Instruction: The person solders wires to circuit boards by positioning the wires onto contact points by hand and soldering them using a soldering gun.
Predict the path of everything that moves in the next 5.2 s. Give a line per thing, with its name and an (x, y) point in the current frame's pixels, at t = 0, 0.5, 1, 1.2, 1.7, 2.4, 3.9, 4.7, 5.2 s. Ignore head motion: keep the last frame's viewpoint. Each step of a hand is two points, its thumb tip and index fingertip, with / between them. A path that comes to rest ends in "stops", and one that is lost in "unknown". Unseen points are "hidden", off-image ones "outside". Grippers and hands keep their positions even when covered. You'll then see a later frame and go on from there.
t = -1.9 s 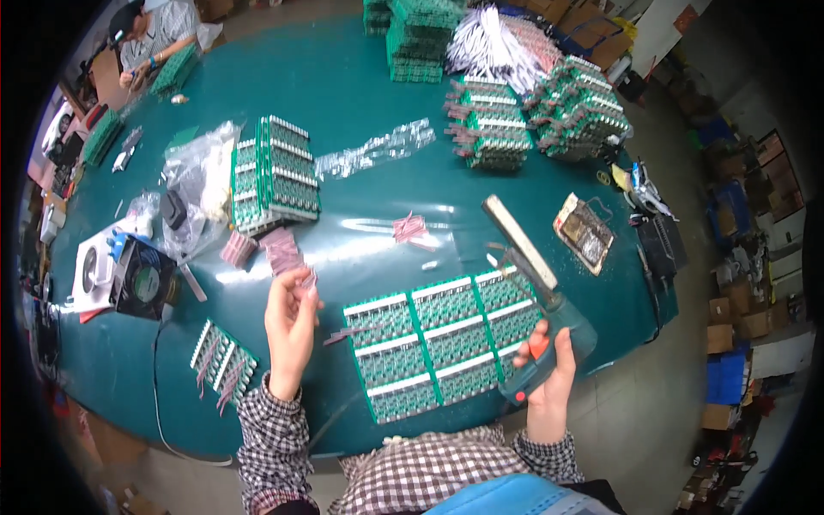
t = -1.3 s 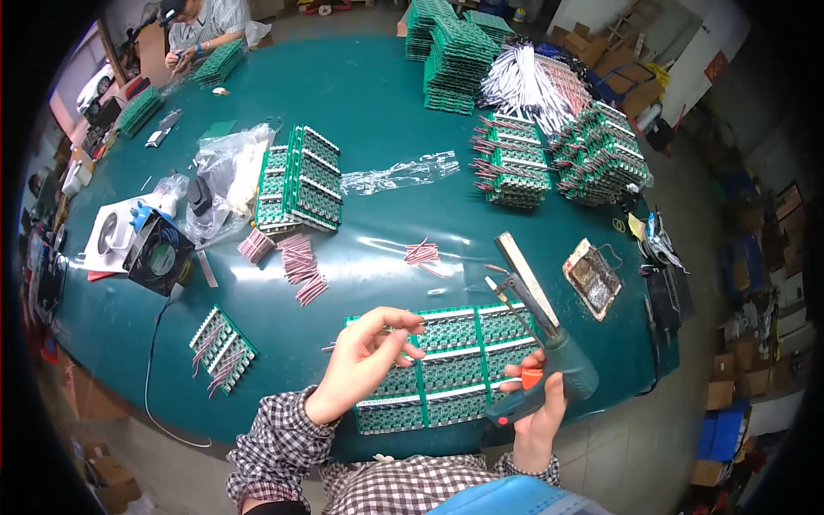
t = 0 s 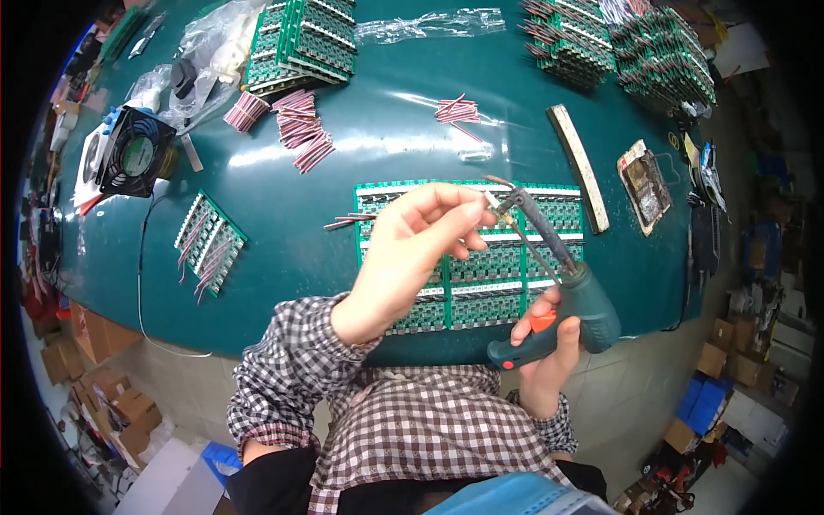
teal soldering gun: (581, 288) (597, 280) (599, 280) (603, 282) (590, 277) (580, 281) (549, 278) (544, 280) (541, 279)
short red and white wire: hidden (433, 221) (383, 223) (409, 220) stops
left hand: (469, 206)/(482, 205) (430, 224)/(434, 215) (397, 220)/(393, 219) (413, 221)/(410, 217) stops
right hand: (575, 323)/(549, 291) (597, 313)/(568, 287) (599, 313)/(574, 286) (597, 316)/(578, 284) (584, 311)/(569, 285) (573, 313)/(567, 281) (535, 314)/(536, 290) (526, 313)/(533, 292) (523, 313)/(530, 291)

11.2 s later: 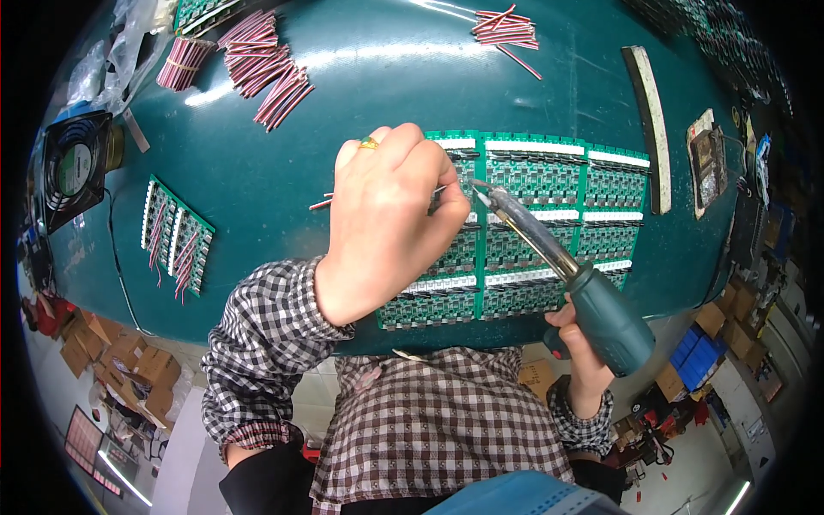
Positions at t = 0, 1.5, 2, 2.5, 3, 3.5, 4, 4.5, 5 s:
teal soldering gun: (587, 283) (586, 284) (587, 285) (622, 284) (664, 276) (666, 276) (653, 282) (660, 286) (712, 326)
right hand: (563, 324)/(578, 287) (559, 325)/(573, 288) (561, 328)/(574, 291) (599, 327)/(600, 283) (666, 309)/(636, 280) (670, 308)/(640, 280) (660, 295)/(634, 272) (659, 298)/(642, 276) (704, 349)/(693, 316)

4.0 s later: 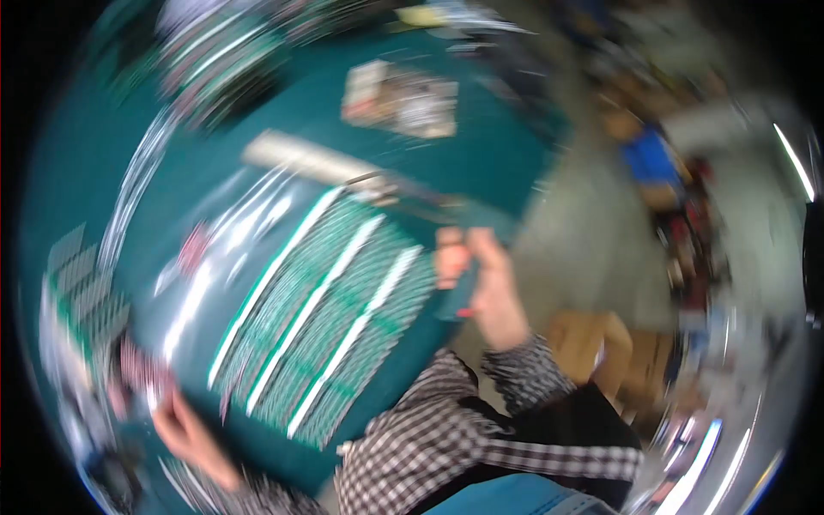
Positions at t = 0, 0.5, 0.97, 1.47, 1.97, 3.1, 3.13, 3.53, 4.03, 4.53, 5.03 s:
teal soldering gun: (474, 225) (485, 219) (539, 195) (423, 214) (405, 193) (388, 309) (389, 309) (387, 294) (404, 262) (412, 248) (435, 232)
short red and white wire: hidden hidden hidden hidden hidden hidden hidden hidden hidden (177, 360) (242, 356)
left hand: (174, 389)/(175, 391) (168, 383)/(152, 376) (174, 384)/(164, 379) (208, 398)/(201, 390) (241, 392)/(246, 399) (234, 360)/(242, 348) (234, 358)/(242, 346) (238, 349)/(244, 335) (181, 370)/(173, 373) (179, 362)/(174, 366) (244, 358)/(238, 357)
right hand: (490, 225)/(452, 239) (493, 227)/(461, 232) (558, 218)/(513, 213) (442, 227)/(405, 222) (429, 204)/(393, 208) (407, 355)/(374, 316) (407, 354)/(374, 316) (409, 333)/(380, 308) (425, 294)/(397, 277) (435, 280)/(407, 266) (451, 275)/(420, 243)

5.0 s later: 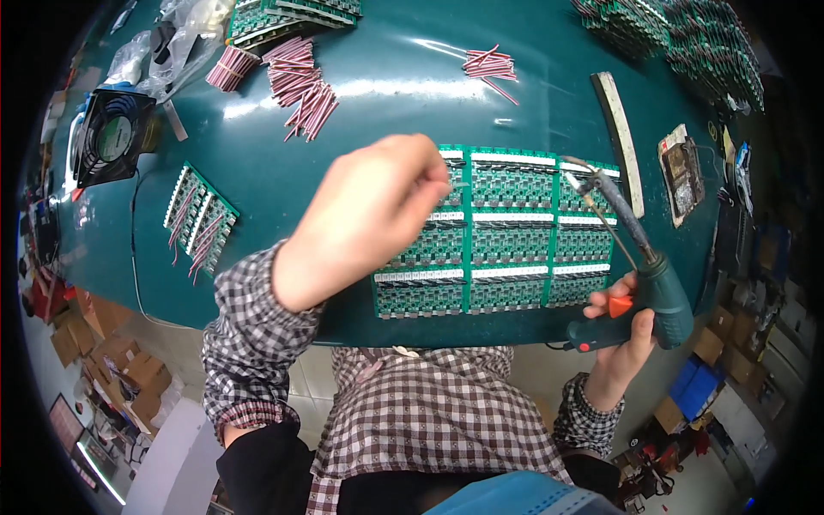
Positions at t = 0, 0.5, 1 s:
teal soldering gun: (657, 279) (632, 268) (626, 266)
short red and white wire: (431, 180) (462, 185) (449, 180)
left hand: (432, 184)/(425, 176) (454, 185)/(449, 180) (446, 187)/(446, 179)
right hand: (645, 315)/(630, 270) (624, 303)/(616, 268) (625, 298)/(605, 270)

